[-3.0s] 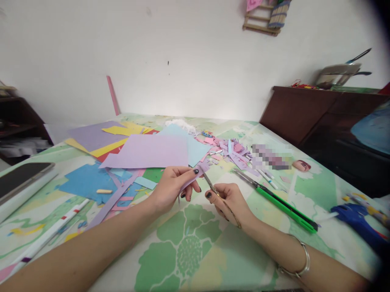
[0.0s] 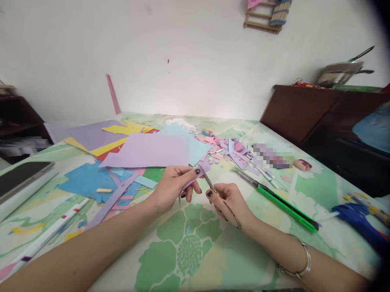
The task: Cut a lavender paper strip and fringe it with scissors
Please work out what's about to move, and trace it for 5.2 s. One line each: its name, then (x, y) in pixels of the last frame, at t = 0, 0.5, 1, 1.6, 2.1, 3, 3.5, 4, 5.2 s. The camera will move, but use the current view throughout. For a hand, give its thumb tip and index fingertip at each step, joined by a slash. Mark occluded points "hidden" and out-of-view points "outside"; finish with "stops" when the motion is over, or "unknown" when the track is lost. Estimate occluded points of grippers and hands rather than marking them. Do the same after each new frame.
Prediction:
left hand: (202, 171)/(200, 188) (202, 171)/(201, 184) (202, 171)/(201, 186) (202, 171)/(204, 181) (202, 171)/(203, 182) (201, 170)/(205, 179) (201, 170)/(204, 180) (200, 172)/(201, 186) (201, 171)/(201, 185)
right hand: (202, 195)/(218, 204) (202, 195)/(218, 203) (201, 196)/(219, 203) (203, 194)/(213, 204) (200, 195)/(220, 203) (206, 189)/(216, 202) (205, 191)/(215, 203) (207, 190)/(212, 204) (208, 189)/(213, 204)

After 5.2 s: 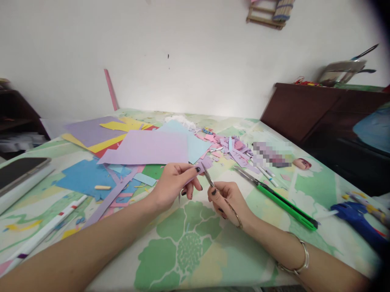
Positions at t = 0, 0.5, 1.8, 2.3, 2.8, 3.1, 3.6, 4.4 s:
right hand: (208, 187)/(213, 202) (203, 191)/(216, 202) (201, 193)/(217, 201) (205, 189)/(214, 201) (200, 194)/(217, 203) stops

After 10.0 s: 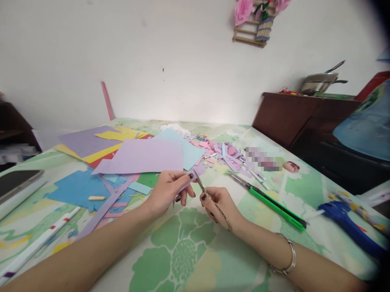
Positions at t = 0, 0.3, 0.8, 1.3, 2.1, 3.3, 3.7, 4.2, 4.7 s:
left hand: (195, 175)/(196, 187) (195, 175)/(196, 188) (195, 176)/(195, 190) (195, 175)/(198, 186) (195, 175)/(193, 193) stops

